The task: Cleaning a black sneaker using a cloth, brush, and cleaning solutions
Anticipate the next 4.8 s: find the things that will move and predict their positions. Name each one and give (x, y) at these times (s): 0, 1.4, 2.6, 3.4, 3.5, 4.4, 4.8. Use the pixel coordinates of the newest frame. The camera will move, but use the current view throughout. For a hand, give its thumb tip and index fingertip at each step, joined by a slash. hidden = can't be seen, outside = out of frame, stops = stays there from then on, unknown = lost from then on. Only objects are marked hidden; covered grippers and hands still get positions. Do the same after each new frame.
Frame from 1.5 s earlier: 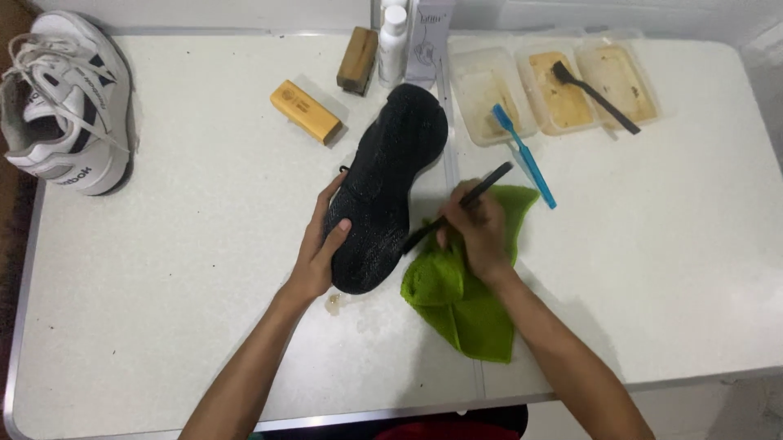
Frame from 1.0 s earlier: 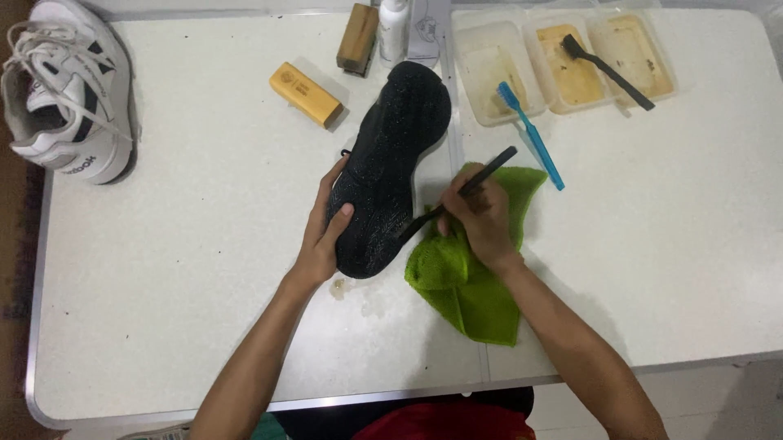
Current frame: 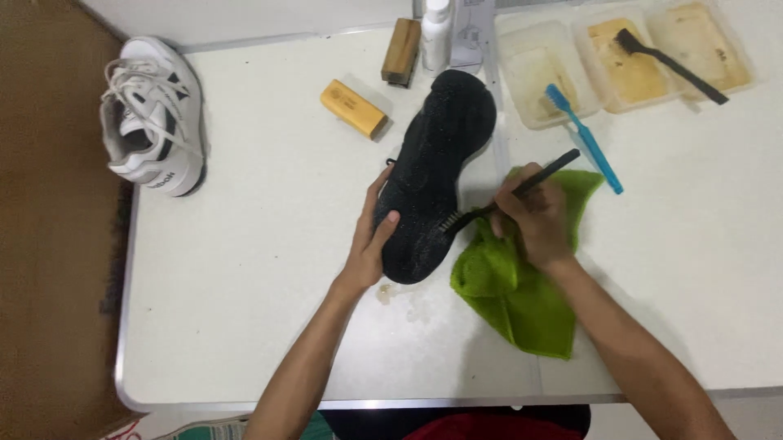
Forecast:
black long-handled brush: (511, 192) (523, 188) (524, 189) (515, 193) (527, 185) (521, 188) (508, 200)
right hand: (498, 189)/(507, 194) (509, 176)/(511, 189) (511, 174)/(510, 189) (496, 188)/(505, 195) (513, 173)/(517, 185) (510, 176)/(511, 191) (488, 197)/(496, 201)

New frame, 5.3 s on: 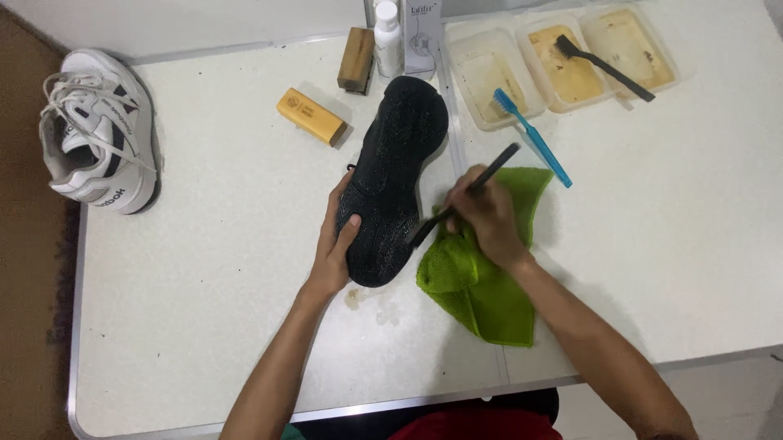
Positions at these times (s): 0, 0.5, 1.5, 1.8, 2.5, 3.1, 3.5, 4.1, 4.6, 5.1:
black long-handled brush: (466, 193) (588, 118) stops
green microfiber cloth: (481, 271) (481, 271) (481, 271) (481, 271) (480, 261) (496, 252) (487, 262) (484, 262) (469, 267) (475, 262)
right hand: (453, 192)/(457, 198) (583, 119)/(572, 110) (591, 137)/(576, 117) (505, 191)/(505, 192) (417, 224)/(413, 208) (401, 274)/(391, 273) (447, 197)/(428, 196) (412, 230)/(407, 226) (446, 184)/(445, 185) (426, 234)/(453, 221)

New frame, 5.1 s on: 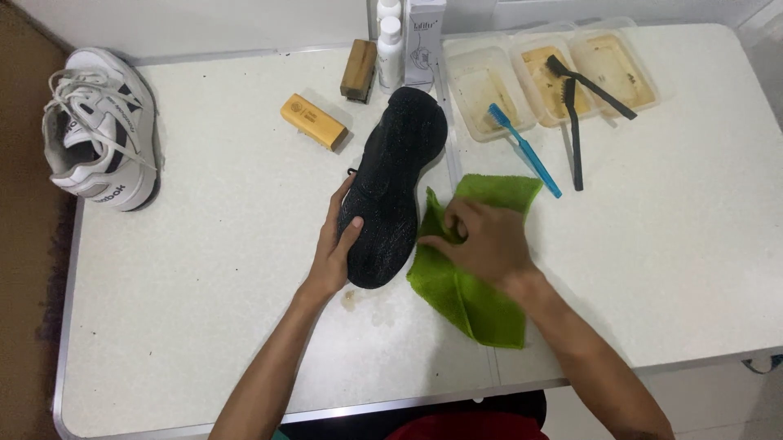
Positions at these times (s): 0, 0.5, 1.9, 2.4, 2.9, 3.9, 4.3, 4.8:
black sneaker: (391, 186) (394, 187) (397, 188) (388, 187) (379, 184) (372, 187) (382, 193) (364, 187)
green microfiber cloth: (475, 262) (474, 262) (478, 249) (480, 260) (470, 250) (464, 249) (497, 232) (476, 244)
left hand: (359, 215)/(353, 173) (359, 214)/(352, 170) (354, 213)/(353, 173) (355, 212)/(346, 172) (353, 208)/(344, 169) (353, 210)/(345, 167) (350, 214)/(346, 167) (314, 202)/(335, 192)
right hand: (423, 238)/(450, 226) (432, 232)/(456, 215) (378, 297)/(384, 297) (419, 226)/(412, 212) (380, 288)/(385, 288) (396, 309)/(400, 302) (409, 257)/(400, 246) (405, 320)/(408, 314)

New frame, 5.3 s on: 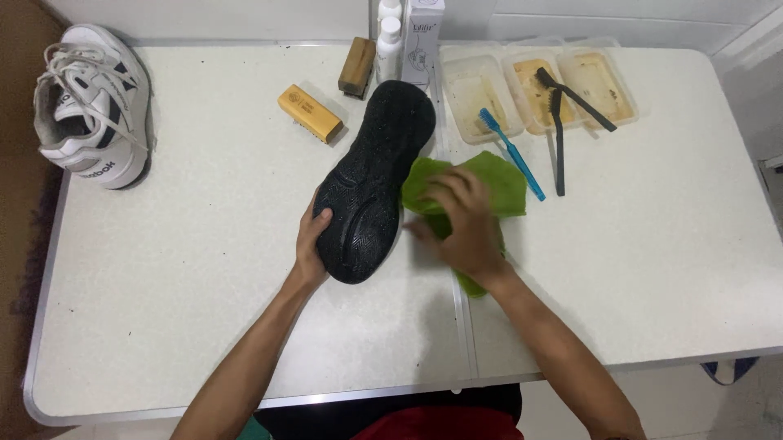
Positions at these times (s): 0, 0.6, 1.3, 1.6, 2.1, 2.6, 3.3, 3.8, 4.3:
black sneaker: (373, 181) (360, 171) (344, 153) (322, 148) (412, 190) (423, 183) (402, 188) stops
green microfiber cloth: (475, 208) (441, 285) (445, 275) (450, 272) (466, 285) stops
white product box: (422, 48) (422, 48) (422, 48) (422, 48) (422, 48) (422, 48) (422, 48) (426, 53) (444, 130)
left hand: (331, 207)/(343, 177) (319, 209)/(329, 180) (332, 225)/(297, 167) (336, 230)/(278, 173) (413, 285)/(413, 239) (490, 322)/(510, 303) (601, 378)/(604, 364) unknown
right hand: (402, 223)/(419, 197) (401, 262)/(395, 259) (430, 228)/(419, 222) (443, 199)/(456, 157) (415, 228)/(422, 182) (422, 208)/(427, 163) (450, 86)/(456, 66) (431, 47)/(434, 32) (451, 110)/(446, 76)

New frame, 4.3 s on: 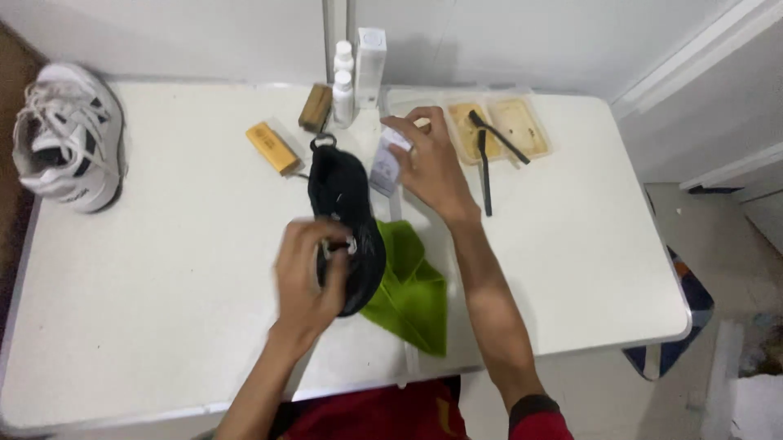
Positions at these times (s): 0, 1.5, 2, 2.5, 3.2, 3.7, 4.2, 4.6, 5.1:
white product box: (389, 161) (388, 203) (397, 204) (414, 214) (397, 184) (389, 232) (428, 164) (389, 127) (371, 104)
white spray bottle: hidden hidden hidden hidden (357, 240) (319, 245) (285, 237) (283, 247) (285, 247)
small clear bottle cap: hidden hidden hidden hidden hidden (308, 245) (259, 198) (269, 207) (274, 205)
left hand: (343, 251)/(341, 237) (350, 209)/(342, 172) (334, 217)/(337, 198) (344, 227)/(354, 212) (363, 246)/(357, 219) (328, 239)/(328, 237) (244, 206)/(278, 208) (260, 207)/(288, 210) (265, 206)/(294, 210)
right hand: (388, 149)/(383, 123) (413, 218)/(412, 183) (433, 185)/(421, 178) (446, 203)/(458, 167) (416, 160)/(429, 123) (418, 217)/(419, 193) (413, 204)/(419, 164) (386, 166)/(403, 125) (375, 142)/(388, 115)

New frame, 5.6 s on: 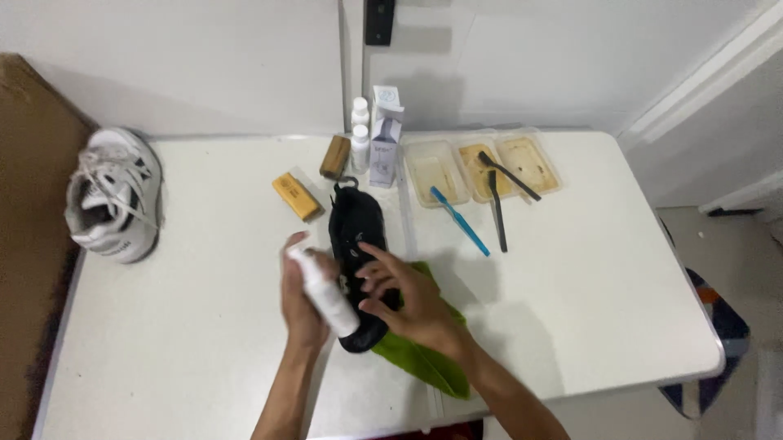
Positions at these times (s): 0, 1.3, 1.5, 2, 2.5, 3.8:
white spray bottle: (325, 293) (407, 251) (408, 251) (410, 245) (410, 244) (425, 248)
small clear bottle cap: (297, 253) (399, 229) (402, 207) (383, 126) (382, 119) (411, 177)
left hand: (290, 256)/(305, 231) (403, 232)/(419, 208) (389, 207)/(408, 188) (392, 128)/(394, 110) (385, 126)/(385, 110) (411, 178)/(412, 165)
right hand: (360, 297)/(363, 242) (395, 255)/(400, 239) (391, 258)/(392, 251) (395, 252)/(389, 242) (395, 251)/(389, 241) (408, 248)/(402, 244)

